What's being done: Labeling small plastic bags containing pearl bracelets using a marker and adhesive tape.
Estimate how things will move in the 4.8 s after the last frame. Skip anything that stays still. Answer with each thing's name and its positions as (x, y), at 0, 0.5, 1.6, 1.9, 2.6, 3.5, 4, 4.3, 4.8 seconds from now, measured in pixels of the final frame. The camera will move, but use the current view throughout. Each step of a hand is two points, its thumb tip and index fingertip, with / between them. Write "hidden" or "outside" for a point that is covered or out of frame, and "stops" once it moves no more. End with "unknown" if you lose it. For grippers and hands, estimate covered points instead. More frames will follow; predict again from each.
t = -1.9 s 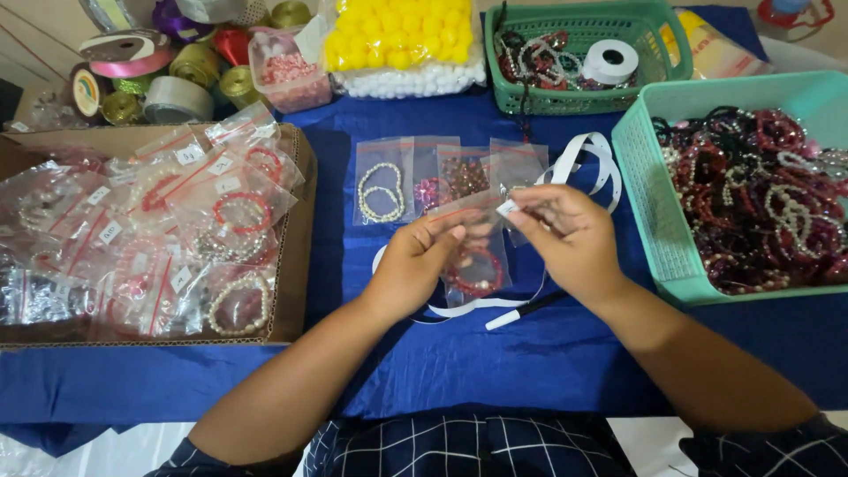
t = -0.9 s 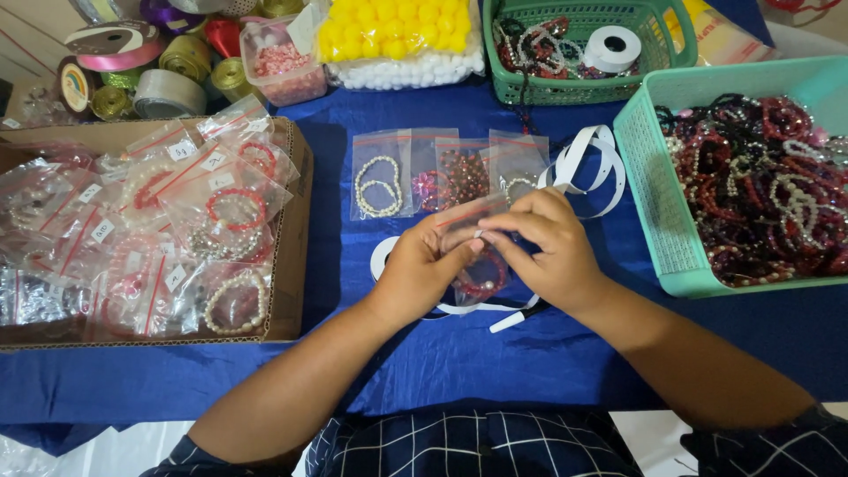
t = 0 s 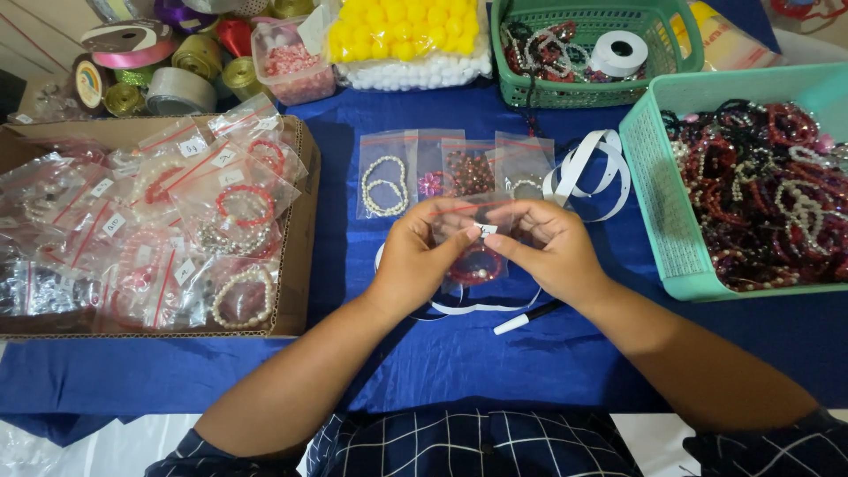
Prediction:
clear zip bag with red bracelet: (476, 249) (474, 242) (226, 253) stops
black marker with white cap: (531, 315) (531, 315) (531, 315) (531, 315) (531, 315) (549, 276) (587, 239) (590, 234) (579, 245)
white label tape roll with trailing strip: (490, 307) (490, 307) (490, 307) (490, 307) (490, 307) (506, 282) (504, 256) (507, 243) (525, 254)
small white handwritten label: (486, 231) (480, 219) (203, 226) stops
left hand: (474, 233)/(472, 212) (465, 227)/(467, 201) (466, 254)/(467, 219) (458, 243)/(465, 220) (500, 297)/(493, 269) (504, 288)/(494, 283) (475, 286)/(478, 264) (455, 255)/(460, 231) (499, 278)/(518, 264)
right hand: (496, 237)/(491, 221) (495, 237)/(488, 217) (272, 269)/(239, 198) (325, 274)/(297, 206) (536, 283)/(529, 260) (548, 298)/(543, 272) (574, 249)/(573, 235) (581, 242)/(583, 230) (562, 257)/(568, 243)

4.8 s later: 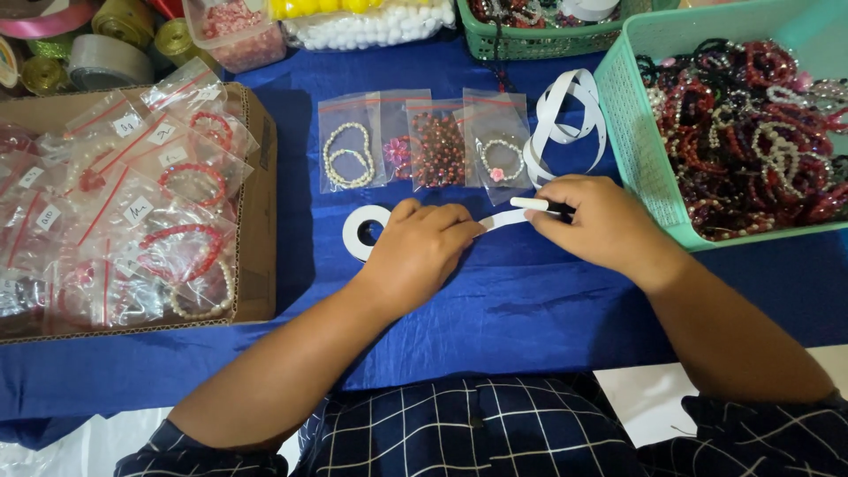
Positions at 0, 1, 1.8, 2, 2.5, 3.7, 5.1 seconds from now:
clear zip bag with white pearl bracelets: (350, 143) (350, 143) (350, 143) (350, 143) (350, 143) (350, 143) (373, 144)
black marker with white cap: (553, 207) (563, 202) (573, 194) (591, 198) (531, 233) (528, 253) (528, 253)
white label tape roll with trailing strip: (498, 220) (495, 227) (496, 224) (499, 222) (485, 212) (488, 227) (460, 256)
small white handwritten label: hidden hidden (497, 223) (497, 223) (481, 213) (494, 228) (523, 216)
left hand: (465, 245)/(484, 230) (469, 258)/(484, 238) (468, 258)/(482, 239) (466, 259)/(478, 240) (447, 240)/(469, 214) (455, 254)/(482, 224) (358, 108)/(346, 107)
right hand: (531, 219)/(536, 204) (516, 197)/(521, 206) (506, 192)/(531, 207) (522, 189)/(544, 201) (557, 191)/(546, 187) (496, 233)/(502, 223) (512, 232)/(521, 218)

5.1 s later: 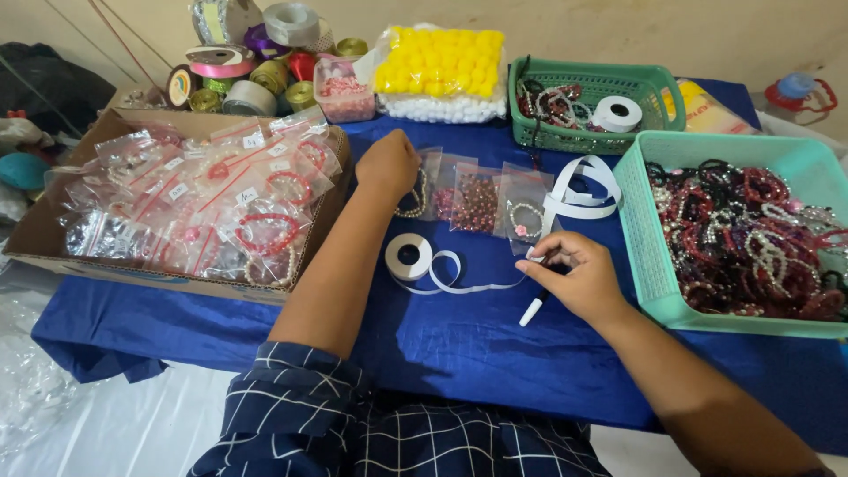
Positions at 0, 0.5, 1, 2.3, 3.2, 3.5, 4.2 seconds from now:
clear zip bag with white pearl bracelets: (417, 186) (456, 187) (458, 209) (463, 209) (465, 178) (424, 166) (252, 160)
small white handwritten label: (534, 254) (519, 242) (489, 198) (473, 195) (480, 164) (438, 142) (255, 138)
left hand: (413, 154)/(403, 152) (454, 153)/(458, 153) (452, 180)/(474, 189) (464, 198)/(472, 204) (425, 182)/(441, 165) (455, 214)/(457, 185) (457, 223)/(460, 196)
right hand: (523, 266)/(532, 256) (527, 249)/(527, 235) (497, 204)/(494, 195) (483, 195)/(487, 176) (489, 204)/(492, 183) (454, 179)/(457, 154) (314, 169)/(311, 135)

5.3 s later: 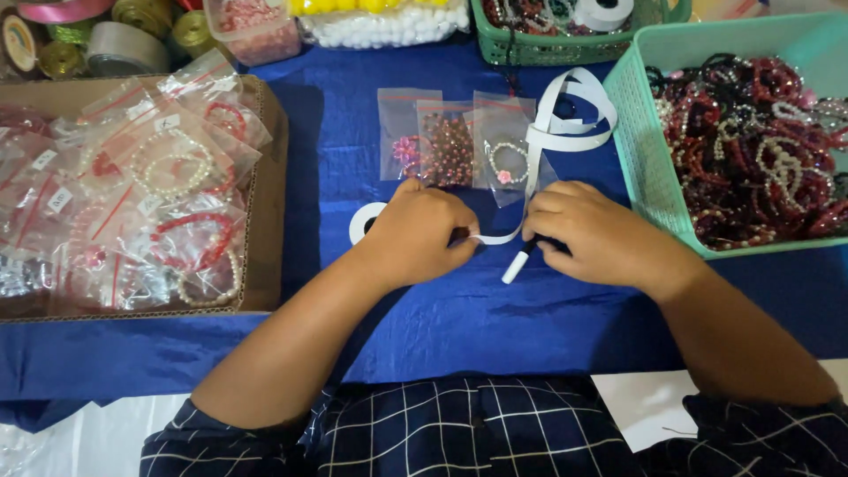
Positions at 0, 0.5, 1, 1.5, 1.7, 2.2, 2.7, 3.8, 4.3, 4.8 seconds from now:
black marker with white cap: (527, 248) (539, 224) (543, 216) (574, 201) (602, 202) (578, 219) (573, 218) (515, 276) hidden hidden
white label tape roll with trailing strip: (493, 240) (493, 228) (498, 226) (506, 229) (508, 225) (498, 223) (498, 223) (491, 191) (505, 218) (503, 210)
small white handwritten label: hidden hidden hidden hidden hidden hidden (497, 222) (482, 194) (504, 220) (507, 221)
left hand: (471, 251)/(466, 246) (487, 232)/(481, 229) (495, 230)/(492, 225) (493, 232)/(486, 229) (492, 230)/(483, 231) (492, 229)/(480, 229) (491, 229)/(478, 229) (469, 202)/(468, 200) (494, 227)/(500, 221) (491, 229)/(506, 219)
right hand: (541, 252)/(531, 240) (522, 243)/(516, 213) (532, 225)/(531, 210) (570, 173)/(530, 192) (564, 191)/(554, 189) (523, 223)/(527, 220) (522, 223)/(526, 220) (543, 269)/(553, 246) (505, 230)/(518, 208) (506, 228)/(518, 214)

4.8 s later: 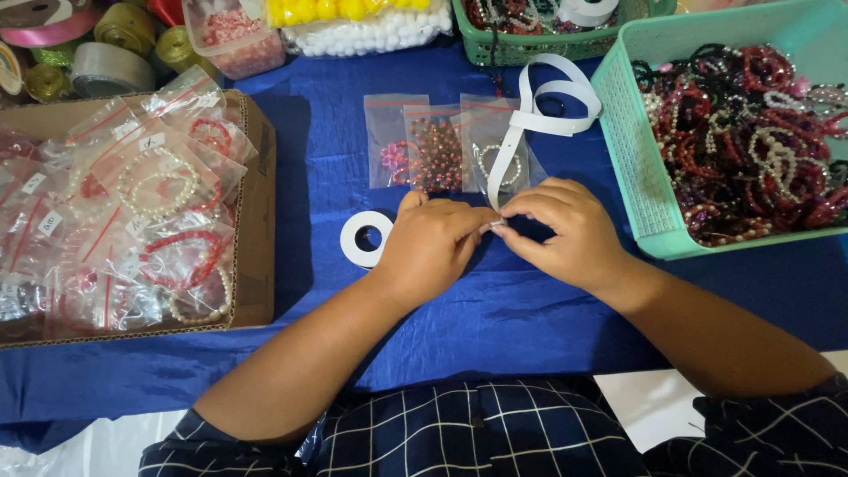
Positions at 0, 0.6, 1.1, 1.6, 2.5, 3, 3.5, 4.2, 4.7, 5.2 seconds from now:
clear zip bag with pink bracelets: (391, 143) (391, 143) (391, 143) (404, 153) (433, 193) (430, 199) (436, 200) (442, 195) (432, 182) (428, 154)
white label tape roll with trailing strip: (494, 212) (506, 196) (457, 242) stops
small white handwritten label: (497, 224) (529, 214) (526, 219) (528, 231) (486, 185) (452, 174) (452, 175) (457, 177) (441, 163) (436, 120)
left hand: (481, 232)/(496, 222) (478, 221)/(481, 196) (415, 153)/(374, 124) (408, 128)/(378, 118) (407, 146)/(435, 148) (408, 160)/(428, 152) (432, 181)/(427, 143) (444, 186)/(429, 146) (429, 174)/(411, 137) (389, 160)/(401, 136)
right hand: (496, 231)/(508, 216) (527, 224)/(547, 226) (518, 230)/(531, 215) (522, 238)/(527, 220) (489, 186)/(480, 168) (459, 179)/(471, 154) (460, 180)/(486, 139) (472, 173)/(484, 135) (472, 180)/(482, 141) (464, 179)/(452, 158)

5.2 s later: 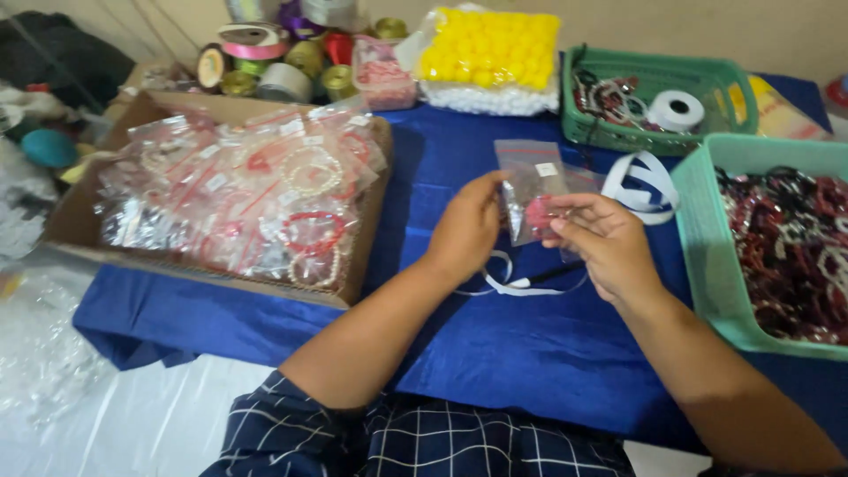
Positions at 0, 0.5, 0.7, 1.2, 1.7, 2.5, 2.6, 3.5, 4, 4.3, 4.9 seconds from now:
clear zip bag with pink bracelets: (534, 196) (355, 179) (279, 210) stops
black marker with white cap: (546, 276) hidden hidden hidden hidden (555, 285) (552, 299) (645, 260) (624, 261) (608, 270) (610, 269)
white label tape roll with trailing strip: (527, 291) (527, 291) (527, 291) (527, 291) (527, 291) (555, 257) (557, 260) (567, 260) (560, 268) (550, 266) (544, 273)
small white handwritten label: (546, 170) (346, 148) (259, 186) stops
left hand: (495, 194)/(509, 177) (494, 221)/(481, 178) (510, 237)/(505, 198) (504, 235)/(512, 204) (561, 282)/(548, 257) (545, 249)/(540, 249) (544, 248)/(540, 248) (556, 266)/(562, 252) (554, 266)/(559, 257) (554, 266)/(559, 252) (550, 260)/(554, 260)
right hand: (559, 224)/(552, 205) (377, 196)/(365, 173) (332, 204)/(310, 162) (462, 221)/(451, 192) (600, 242)/(595, 232) (586, 283)/(577, 268) (586, 289)/(579, 273) (604, 259)/(614, 243) (589, 258)/(599, 243) (575, 269)/(585, 256) (577, 272)/(586, 255)

